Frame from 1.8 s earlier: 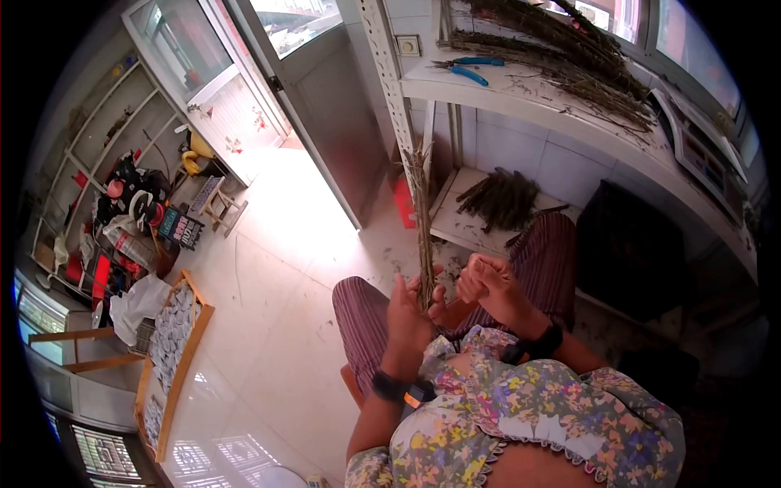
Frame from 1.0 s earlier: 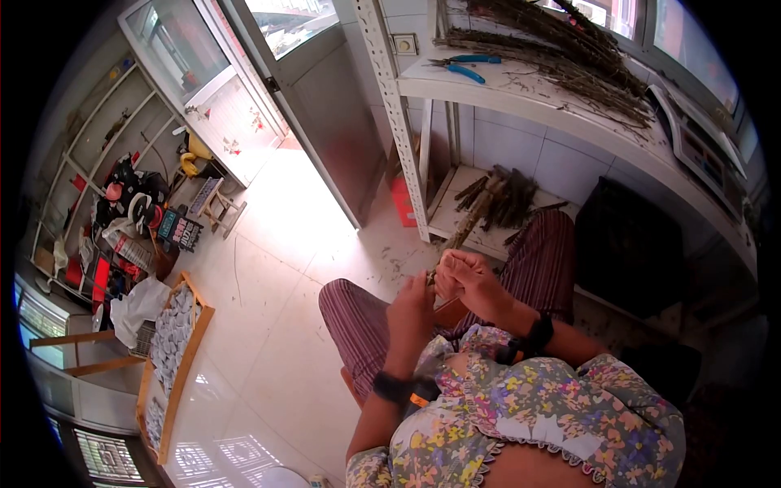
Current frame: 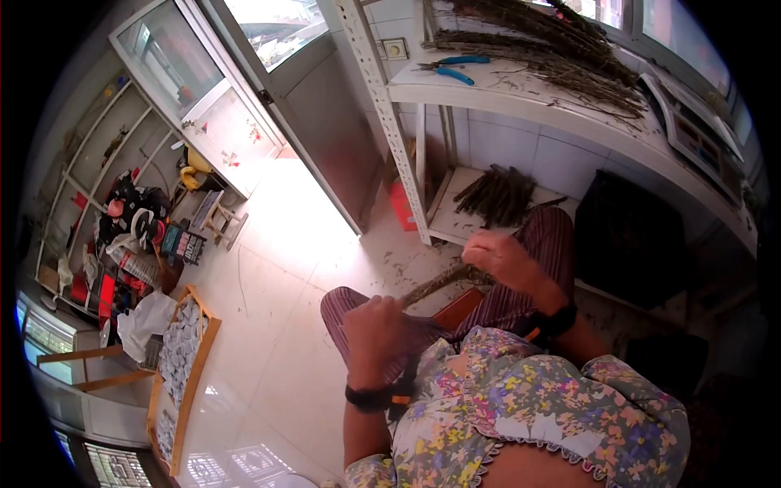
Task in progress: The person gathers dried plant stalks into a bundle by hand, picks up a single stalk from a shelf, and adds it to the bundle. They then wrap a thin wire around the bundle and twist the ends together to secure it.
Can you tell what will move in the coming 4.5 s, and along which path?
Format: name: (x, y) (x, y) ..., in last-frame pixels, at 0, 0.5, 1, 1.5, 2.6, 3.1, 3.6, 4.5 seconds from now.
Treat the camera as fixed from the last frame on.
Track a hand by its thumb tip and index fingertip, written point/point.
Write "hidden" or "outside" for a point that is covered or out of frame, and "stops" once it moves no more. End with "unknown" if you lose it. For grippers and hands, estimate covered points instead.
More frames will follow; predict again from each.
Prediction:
bundle of dried plant stalks: (445, 279) (437, 323) (422, 220) (411, 236) (465, 238) (447, 237) (458, 239) (463, 305)
left hand: (401, 302)/(393, 312) (370, 319)/(383, 325) (409, 284)/(431, 291) (416, 295)/(431, 296) (447, 303)/(449, 308) (435, 293)/(436, 290) (444, 299)/(431, 282) (452, 315)/(462, 287)
right hand: (468, 253)/(471, 257) (500, 244)/(500, 251) (448, 285)/(440, 266) (449, 295)/(450, 293) (462, 267)/(469, 291) (466, 255)/(471, 279) (443, 265)/(455, 284) (462, 273)/(442, 282)

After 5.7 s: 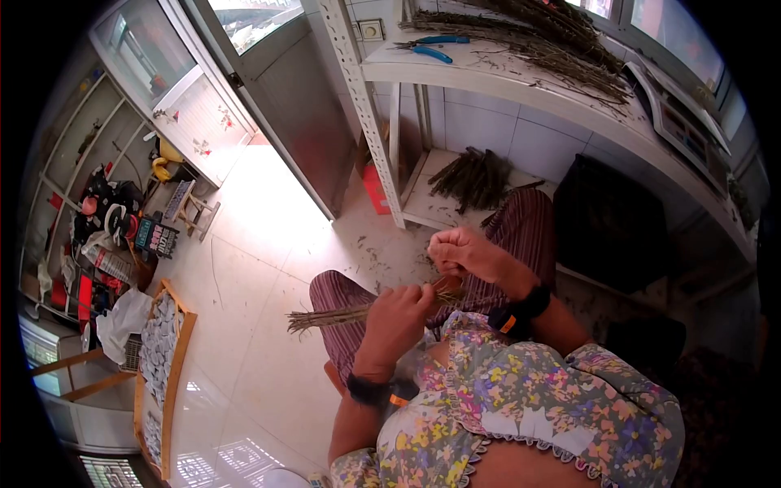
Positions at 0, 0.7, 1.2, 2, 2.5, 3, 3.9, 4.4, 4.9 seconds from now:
bundle of dried plant stalks: (366, 312) (375, 266) (389, 284) (388, 288) (409, 288) (414, 285) (421, 293) (425, 278) (419, 276)
thin wire: hidden hidden hidden hidden (438, 292) (436, 289) (444, 256) (437, 252) (431, 248)
left hand: (421, 308)/(429, 290) (382, 259)/(377, 247) (389, 278)/(394, 265) (403, 283)/(400, 273) (411, 291)/(421, 290) (410, 287)/(412, 282) (408, 289)/(430, 298) (422, 288)/(425, 279) (413, 284)/(416, 275)
right hand: (431, 246)/(442, 260) (421, 294)/(423, 291) (427, 263)/(431, 267) (426, 284)/(430, 281) (424, 282)/(415, 275) (432, 280)/(428, 279) (430, 289)/(417, 283) (430, 279)/(426, 273) (429, 277)/(416, 266)

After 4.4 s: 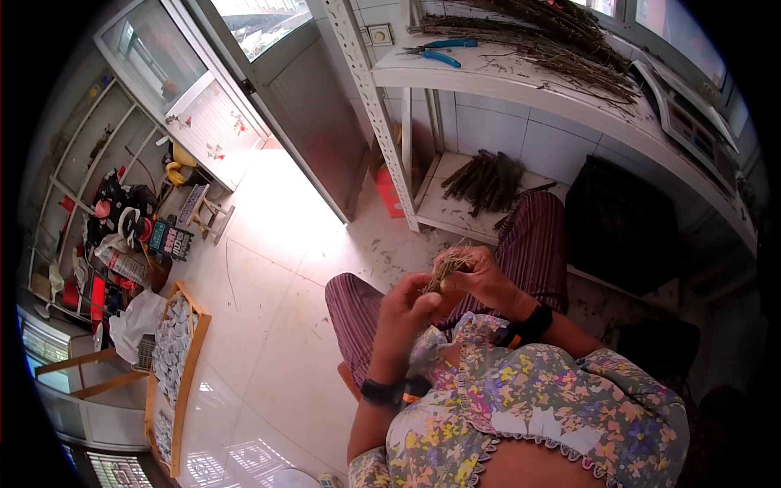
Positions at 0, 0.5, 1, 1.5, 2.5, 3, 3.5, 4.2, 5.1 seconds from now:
bundle of dried plant stalks: (437, 281) (431, 278) (428, 288) (432, 281) (432, 279) (432, 277) (426, 275) (425, 284) (420, 302)
thin wire: (449, 255) (443, 251) (437, 248) (441, 252) (459, 256) (444, 258) (443, 266) (440, 278) (446, 284)
left hand: (433, 290)/(437, 282) (425, 286)/(429, 277) (421, 287)/(432, 284) (426, 288)/(427, 276) (427, 289)/(428, 280) (427, 290)/(426, 281) (419, 283)/(419, 279) (425, 290)/(424, 286) (432, 295)/(428, 290)
right hand: (442, 282)/(438, 275) (440, 279)/(428, 269) (442, 286)/(432, 274) (440, 281)/(431, 271) (441, 286)/(434, 282) (440, 282)/(432, 273) (436, 283)/(428, 273) (456, 275)/(455, 268) (464, 272)/(460, 264)

